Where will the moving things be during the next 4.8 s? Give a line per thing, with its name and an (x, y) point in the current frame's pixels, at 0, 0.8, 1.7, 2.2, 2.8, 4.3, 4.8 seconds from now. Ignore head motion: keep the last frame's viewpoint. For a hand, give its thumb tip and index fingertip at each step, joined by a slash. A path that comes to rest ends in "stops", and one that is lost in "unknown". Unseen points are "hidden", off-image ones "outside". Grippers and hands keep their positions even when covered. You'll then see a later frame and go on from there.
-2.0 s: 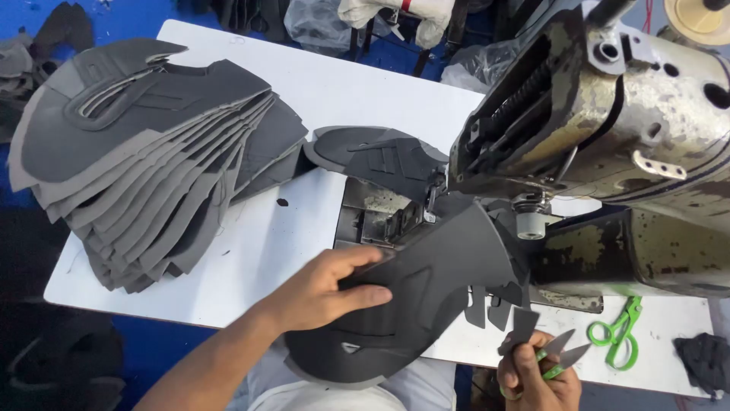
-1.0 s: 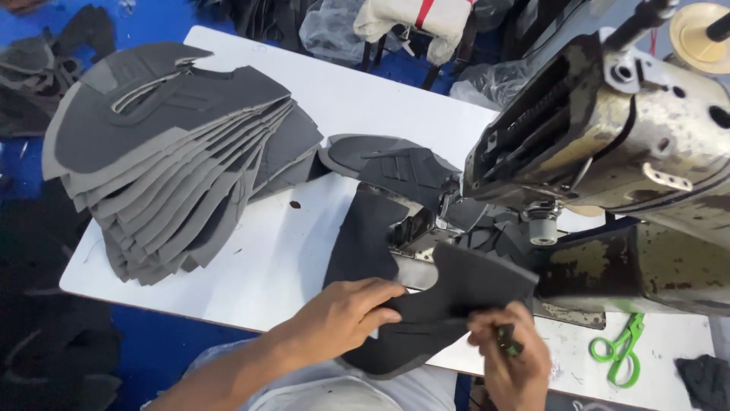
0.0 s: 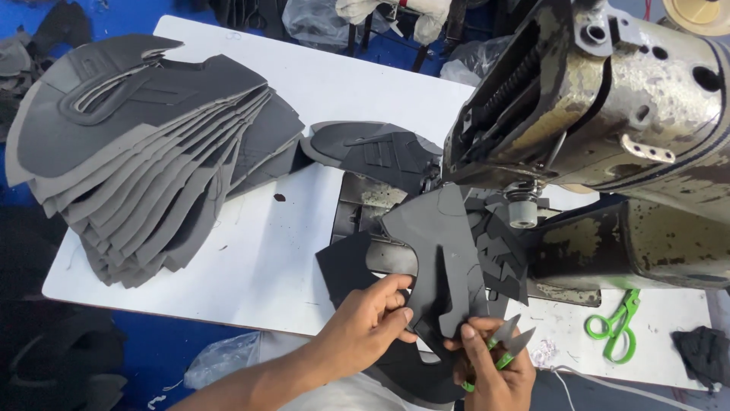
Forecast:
dark grey shoe upper: (422, 299) (424, 297) (414, 305) (408, 303) (404, 296) (393, 252) (395, 240)
green-handled thread snips: (502, 347) (488, 347) (514, 333) (487, 309) (482, 306) (455, 236) (472, 235)
small dark grey overlay strip: (452, 291) (447, 295) (424, 300) (410, 291) (407, 284) (402, 237) (404, 224)
left hand: (411, 313)/(418, 288) (413, 315)/(421, 287) (402, 323)/(402, 306) (394, 313)/(393, 293) (391, 304)/(386, 282) (387, 258)/(390, 238) (395, 242)/(386, 212)
right hand: (471, 329)/(471, 324) (450, 331)/(453, 318) (489, 310)/(495, 289) (454, 300)/(462, 285) (449, 293)/(465, 286) (410, 232)/(454, 235) (416, 213)/(456, 196)

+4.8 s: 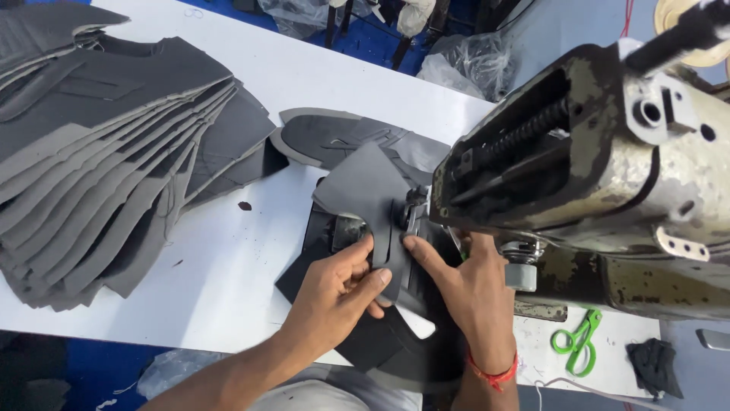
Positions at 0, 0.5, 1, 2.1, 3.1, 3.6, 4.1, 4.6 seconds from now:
dark grey shoe upper: (386, 268) (388, 251) (410, 228) (417, 228) (381, 187) (381, 178) (381, 205) (381, 205)
dark grey shoe upper: (356, 137) (356, 137) (356, 137) (356, 137) (356, 137) (356, 137) (356, 137) (276, 190)
green-handled thread snips: (467, 267) (483, 267) hidden hidden (453, 268) (447, 269) (428, 287) (433, 306)
small dark grey overlay strip: (396, 251) (400, 236) (413, 210) (423, 176) (368, 206) (371, 198) (372, 210) (372, 210)
left hand: (386, 274)/(375, 234) (391, 262)/(381, 218) (403, 237)/(392, 189) (394, 203)/(399, 184) (359, 219)/(313, 226) (366, 191)/(321, 199) (292, 146)/(306, 132) (275, 174)/(234, 202)
right hand: (410, 243)/(452, 221) (440, 258)/(473, 242) (480, 239)/(456, 212) (468, 216)/(473, 196) (414, 246)/(419, 232) (411, 248)/(409, 244) (444, 273)/(412, 268) (399, 297)/(419, 283)

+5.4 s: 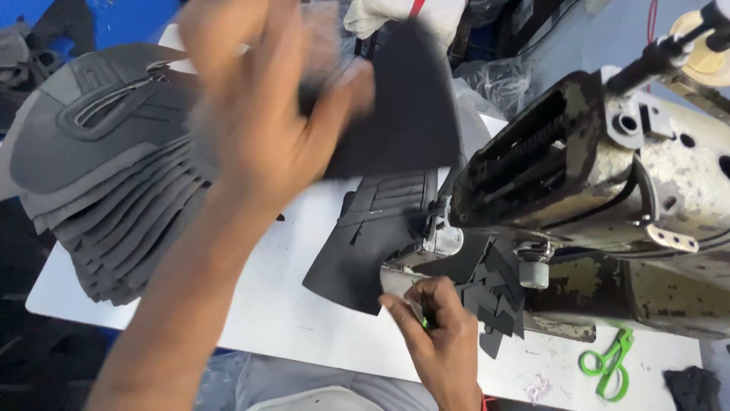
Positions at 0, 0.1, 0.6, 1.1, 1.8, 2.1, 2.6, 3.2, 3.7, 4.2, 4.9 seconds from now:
dark grey shoe upper: (382, 217) (382, 217) (382, 211) (376, 209) (368, 213) (357, 243) (363, 254) (358, 245) (388, 191) (388, 194) (395, 178)
dark grey shoe upper: (376, 114) (349, 108) (292, 120) stops
green-handled thread snips: (424, 315) (431, 316) (453, 296) (446, 298) (459, 272) hidden hidden hidden (462, 265) (470, 290) (498, 263)
small dark grey overlay strip: (386, 223) (386, 223) (390, 250) (392, 249) (409, 261) (420, 253) (427, 253) (432, 250) (408, 245) (407, 234) (421, 192)
left hand: (374, 109)/(345, 59) (371, 81)/(342, 59) (386, 252)/(391, 240) (381, 252)/(390, 236) (381, 253)/(389, 247) (405, 290)/(414, 285) (421, 300)/(420, 287) (413, 286)/(412, 273) (388, 230)/(392, 227) (400, 253)/(402, 251) (411, 215)/(407, 219)
right hand: (389, 301)/(414, 304) (403, 303)/(422, 307) (420, 290)/(441, 246) (415, 296)/(426, 251) (425, 270)/(450, 266) (464, 270)/(457, 255) (451, 251)/(458, 226) (459, 258)/(460, 238) (425, 252)/(456, 275) (443, 279)/(457, 251) (477, 260)/(467, 242)

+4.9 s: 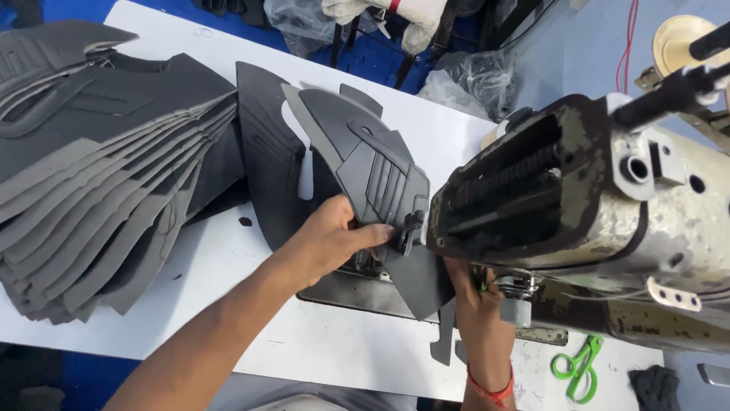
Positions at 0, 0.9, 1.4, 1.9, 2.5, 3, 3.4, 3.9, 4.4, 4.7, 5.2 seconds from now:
dark grey shoe upper: (376, 192) (300, 128) (319, 121) (348, 218) stops
dark grey shoe upper: (80, 91) (80, 91) (80, 91) (80, 91) (80, 91) (103, 108) (114, 101) outside (361, 344) (361, 353) (357, 355)
green-handled thread snips: (481, 277) (403, 339) (401, 338) (434, 345) (467, 353) (491, 360) (481, 371) (501, 370) (531, 410) (447, 397) (430, 398)
small dark grey overlay strip: hidden hidden hidden hidden (454, 349) (449, 352) (452, 357) (466, 347) (478, 355) (393, 368) (385, 348)
left hand: (392, 232)/(388, 235) (285, 161)/(316, 117) (279, 172)/(301, 136) (321, 187)/(332, 215) outside (125, 109)/(88, 58) (137, 115)/(121, 61) outside (350, 353)/(345, 342) (357, 359)/(358, 362) (362, 360)/(346, 376)
right hand: (459, 273)/(450, 255) (389, 322)/(394, 317) (387, 323)/(393, 318) (404, 329)/(403, 315) (452, 343)/(466, 333) (457, 353)/(483, 340) (453, 361)/(466, 347) (468, 355)/(472, 356) (478, 380)/(498, 364) (401, 378)/(419, 359) (389, 378)/(405, 364)

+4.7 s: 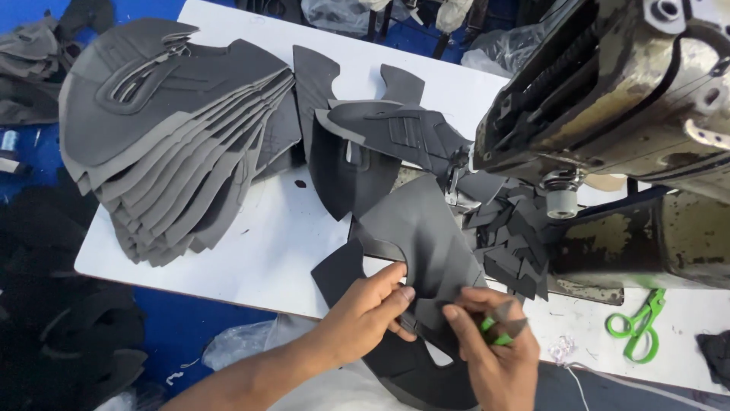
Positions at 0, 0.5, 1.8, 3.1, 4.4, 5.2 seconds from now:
dark grey shoe upper: (413, 291) (410, 291) (423, 282) (424, 222) (430, 175) (435, 175)
green-handled thread snips: (500, 324) (483, 326) (499, 276) (489, 213) (524, 208) hidden
small dark grey overlay strip: (445, 303) (437, 280) (425, 271) (435, 216) (437, 171) (444, 139)
left hand: (411, 289)/(412, 294) (416, 286)/(402, 304) (414, 293)/(394, 294) (422, 249)/(423, 237) (429, 195)/(430, 185) (433, 160)/(422, 157)
right hand: (453, 311)/(469, 293) (442, 310)/(456, 297) (466, 273)/(476, 251) (441, 217)/(489, 206) (475, 195)/(499, 183) (503, 177)/(511, 162)

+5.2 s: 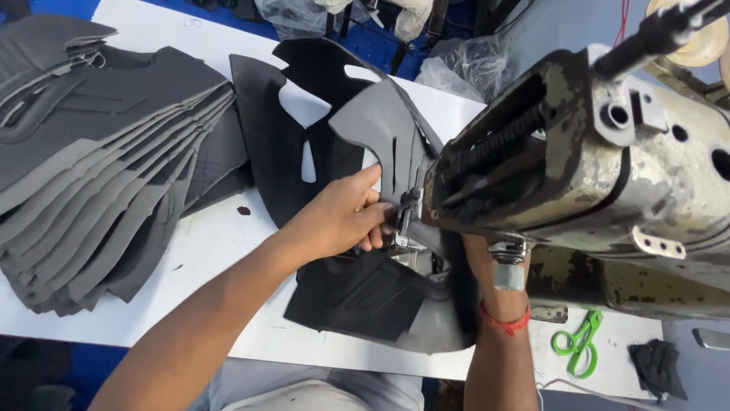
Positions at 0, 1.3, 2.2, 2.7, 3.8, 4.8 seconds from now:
dark grey shoe upper: (348, 82) (364, 96) (303, 174) (292, 153) (203, 39) (222, 62)
dark grey shoe upper: (388, 234) (384, 262) (357, 222) (340, 229) (340, 229) (333, 212)
green-handled thread snips: hidden (474, 267) (443, 277) (428, 298) (360, 300) (419, 274)
small dark grey overlay strip: (401, 183) hidden hidden (350, 230) (350, 230) (373, 254)
left hand: (389, 208)/(377, 204) (398, 164)/(373, 129) (316, 247)/(302, 263) (277, 172)/(274, 178) (296, 111)/(278, 166) (353, 253)/(356, 250)
right hand: (463, 212)/(470, 196) (440, 254)/(448, 247) (403, 258)/(408, 249) (437, 293)/(420, 286) (327, 301)/(359, 289) (393, 268)/(417, 257)

